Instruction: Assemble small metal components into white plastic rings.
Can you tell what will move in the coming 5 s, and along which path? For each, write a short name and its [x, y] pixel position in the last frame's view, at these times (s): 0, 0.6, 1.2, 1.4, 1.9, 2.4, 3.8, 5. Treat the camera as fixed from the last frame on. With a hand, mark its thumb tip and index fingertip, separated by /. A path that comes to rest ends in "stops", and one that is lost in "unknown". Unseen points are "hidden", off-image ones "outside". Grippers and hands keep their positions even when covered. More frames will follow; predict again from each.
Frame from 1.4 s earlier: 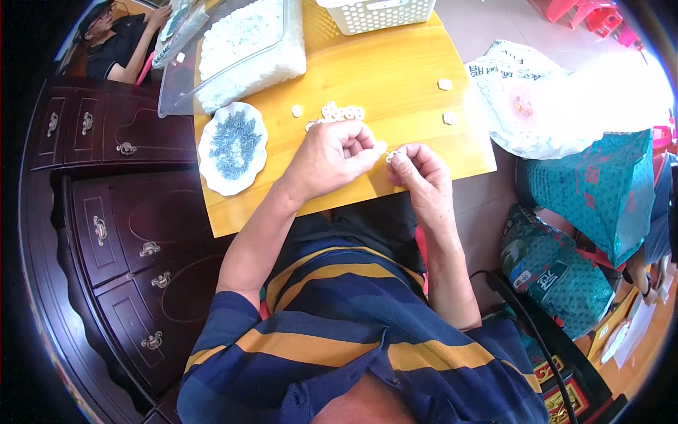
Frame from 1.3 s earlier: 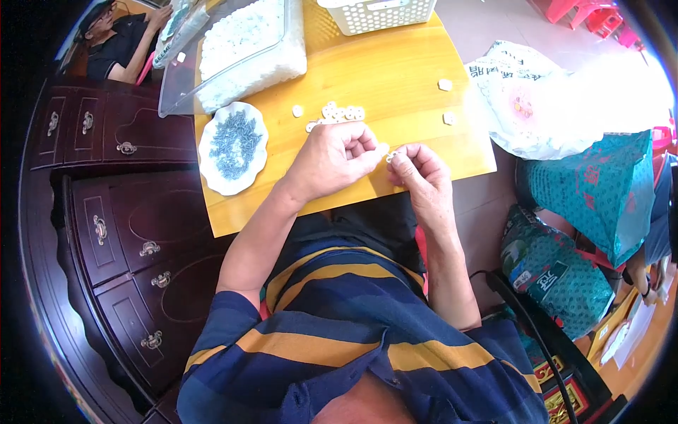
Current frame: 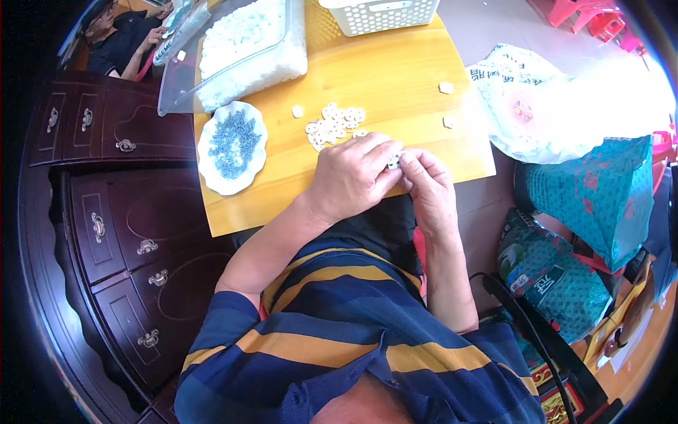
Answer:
white plastic ring: [393, 161] [401, 159] [399, 162] [404, 147] [417, 109] stops
white plastic ring: [319, 145] [319, 145] [319, 145] [319, 145] [318, 145] hidden [384, 192] [394, 166]
left hand: [395, 167]/[396, 149] [397, 167]/[397, 156] [400, 166]/[401, 153] [398, 157]/[400, 142] [320, 160]/[320, 148] [358, 210]/[346, 190] [379, 192]/[378, 187] [347, 163]/[348, 153]
right hand: [406, 155]/[397, 156] [409, 157]/[398, 157] [430, 149]/[428, 142] [433, 149]/[434, 137] [423, 152]/[420, 144] [416, 153]/[415, 146] [392, 175]/[379, 186] [402, 160]/[394, 154]

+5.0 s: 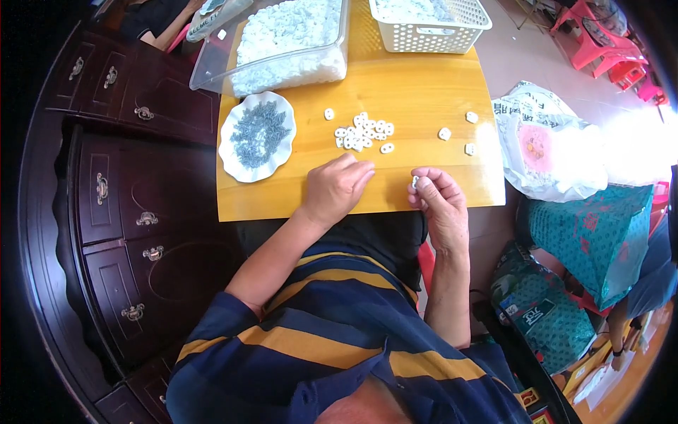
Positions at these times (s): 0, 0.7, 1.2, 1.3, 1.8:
white plastic ring: [414, 183] [402, 184] [399, 185] stops
left hand: [369, 173]/[372, 164] [375, 182]/[375, 180] [386, 184]/[387, 176] stops
right hand: [423, 179]/[416, 172] [407, 185]/[405, 176] [401, 189]/[400, 179] stops

